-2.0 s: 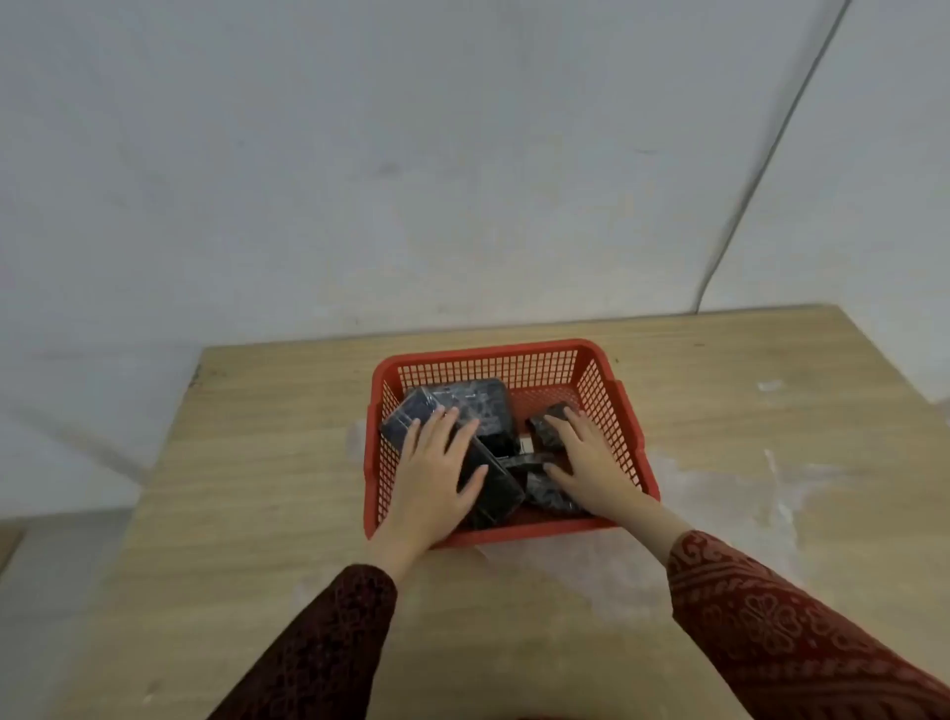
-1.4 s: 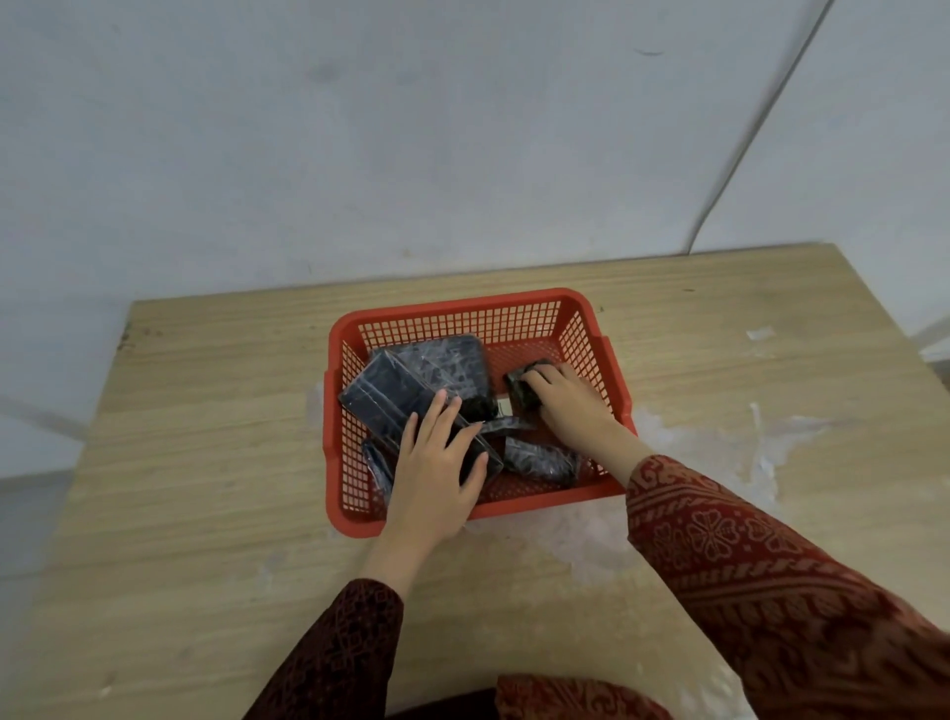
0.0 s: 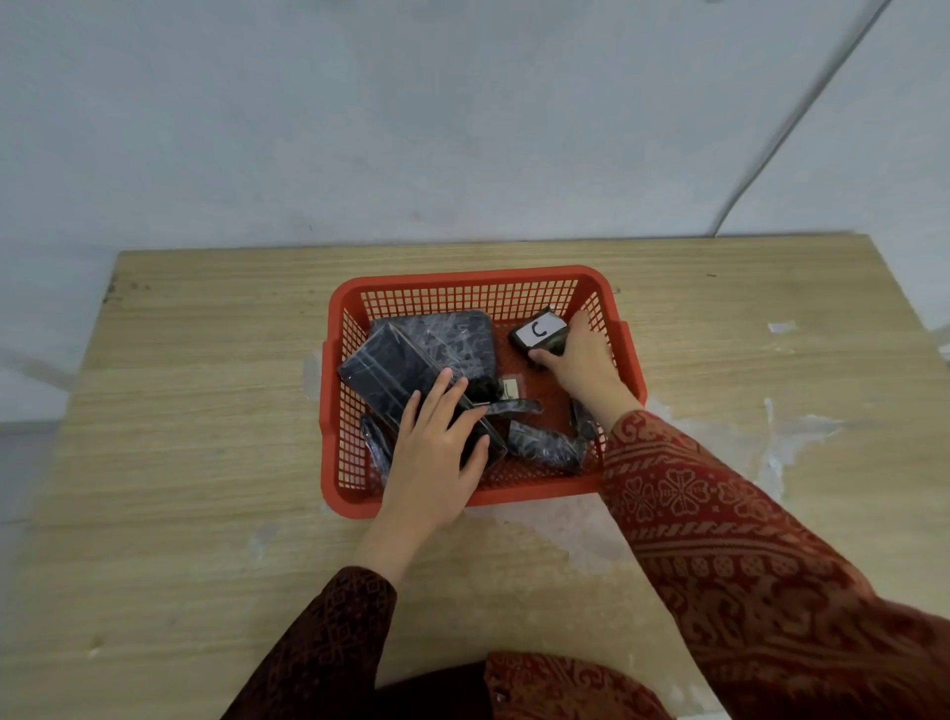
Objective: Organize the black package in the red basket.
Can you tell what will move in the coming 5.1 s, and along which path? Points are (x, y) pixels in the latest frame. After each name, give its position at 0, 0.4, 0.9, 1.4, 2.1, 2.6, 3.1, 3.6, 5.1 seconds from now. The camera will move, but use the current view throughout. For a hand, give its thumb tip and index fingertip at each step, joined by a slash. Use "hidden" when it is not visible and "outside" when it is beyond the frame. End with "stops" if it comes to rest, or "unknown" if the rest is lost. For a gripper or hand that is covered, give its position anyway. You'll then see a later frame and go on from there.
small flat black package labeled C: (545, 445) (542, 447) (553, 420) (544, 370) (543, 364) (542, 381) (530, 371) (538, 372) (538, 372)
tiny black package labeled A: (583, 420) (583, 420) (583, 420) (583, 420) (583, 420) (583, 420) (583, 420) hidden (545, 383)
right hand: (534, 354)/(568, 329) (543, 452)/(556, 418) (550, 419)/(568, 413) (547, 380)/(550, 360) (550, 377)/(562, 360) (554, 385)/(567, 351) (545, 386)/(543, 350) (570, 420)/(577, 386) (547, 402)/(542, 373)

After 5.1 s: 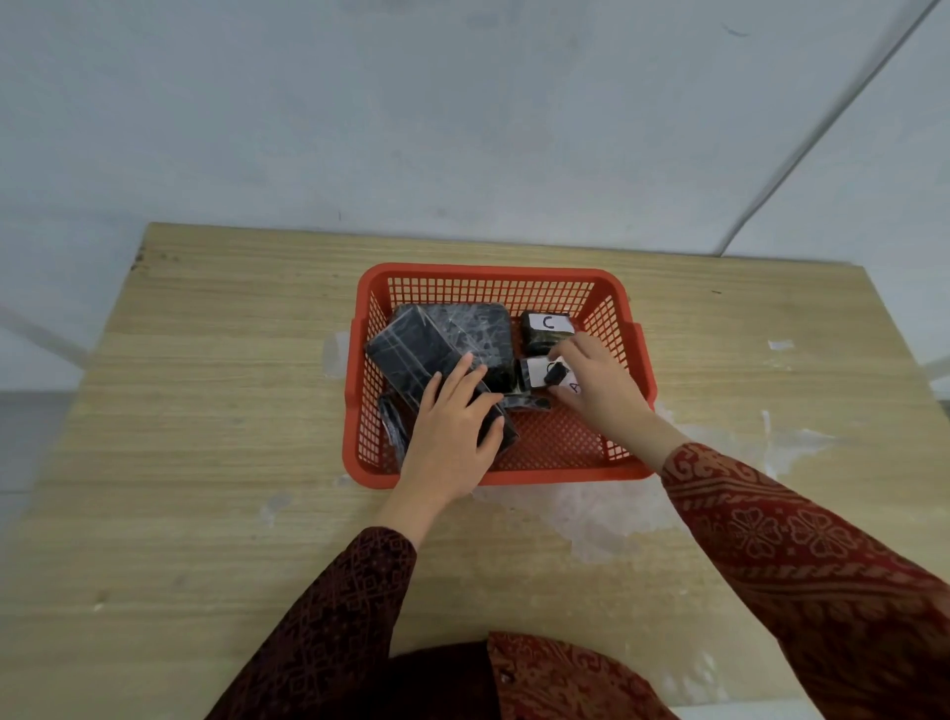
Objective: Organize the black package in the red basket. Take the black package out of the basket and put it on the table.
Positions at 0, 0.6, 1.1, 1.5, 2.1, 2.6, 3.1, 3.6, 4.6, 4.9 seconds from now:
long black box package labeled A: (439, 379) (439, 379) (439, 379) (452, 391) (445, 389) (454, 387) (703, 375) (693, 422) stops
tiny black package labeled A: (561, 376) (553, 395) (556, 396) (560, 396) stops
left hand: (499, 413)/(499, 392) (499, 413)/(499, 392) (500, 414)/(502, 393) (444, 364)/(428, 327) (411, 356)/(393, 305) (387, 356)/(384, 314) (370, 364)/(376, 317) (377, 365)/(390, 346) (415, 381)/(414, 333) (439, 389)/(420, 319)
right hand: (559, 396)/(557, 367) (566, 395)/(552, 375) (571, 399)/(557, 377) (507, 406)/(518, 392) (465, 425)/(492, 395) (466, 404)/(486, 377) (702, 387)/(712, 385) (692, 428)/(693, 432) (482, 393)/(501, 333) (502, 344)/(509, 306)

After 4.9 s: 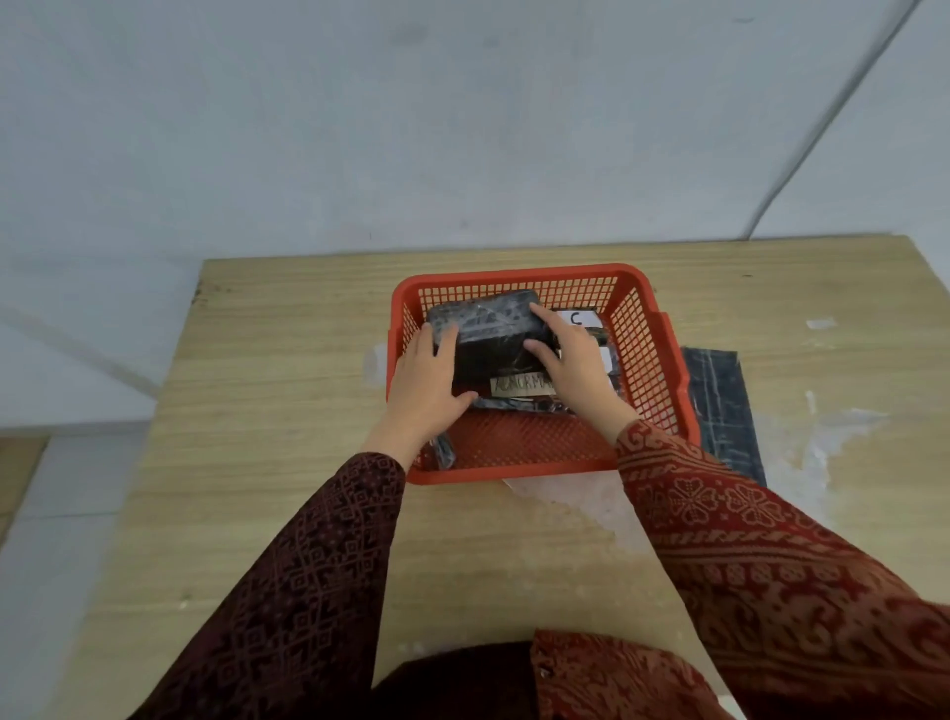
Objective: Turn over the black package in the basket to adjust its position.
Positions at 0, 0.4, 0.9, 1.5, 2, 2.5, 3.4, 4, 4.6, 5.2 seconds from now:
wide black wrapped package labeled A: (487, 337) (506, 320) (532, 353) (475, 279) (492, 325) (481, 327) stops
short slim black package labeled A: (442, 450) (442, 450) (442, 450) (442, 450) (442, 450) (438, 439) (431, 422) (554, 383) (598, 414) (617, 417)
left hand: (473, 390)/(451, 325) (472, 344)/(457, 285) (485, 352)/(463, 295) (452, 303)/(406, 290) (474, 357)/(431, 292) (473, 380)/(453, 330) (407, 400)/(388, 360) (404, 397)/(396, 371) (404, 398)/(405, 383) (405, 398)/(403, 381)
right hand: (530, 342)/(535, 307) (571, 273)/(549, 256) (551, 332)/(553, 277) (549, 327)/(562, 315) (542, 340)/(546, 332) (535, 349)/(539, 320) (428, 432)/(448, 412) (559, 373)/(537, 385) (609, 412)/(603, 402) (520, 426)/(510, 401)

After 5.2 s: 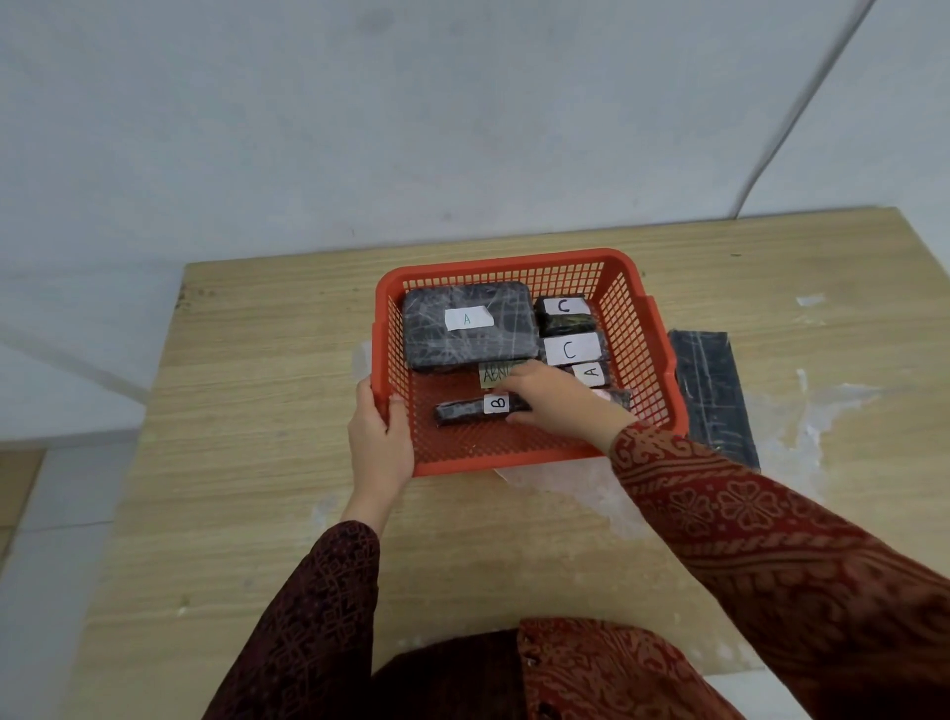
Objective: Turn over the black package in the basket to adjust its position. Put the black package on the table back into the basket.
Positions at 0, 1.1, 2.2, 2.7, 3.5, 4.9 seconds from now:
long black box package labeled A: (712, 399) (712, 399) (722, 404) (715, 409) (635, 345) (487, 398)
long slim black package labeled B: (493, 405) (574, 428) (550, 438) stops
left hand: (393, 394)/(390, 378) (398, 398)/(395, 383) (636, 335)/(640, 283) (720, 365)/(742, 316) (588, 326)/(582, 287) (450, 442)/(439, 384)
right hand: (511, 417)/(500, 393) (593, 435)/(582, 410) (712, 459)/(734, 439) (675, 469)/(733, 435) (760, 318)/(686, 336) (544, 412)/(538, 396)

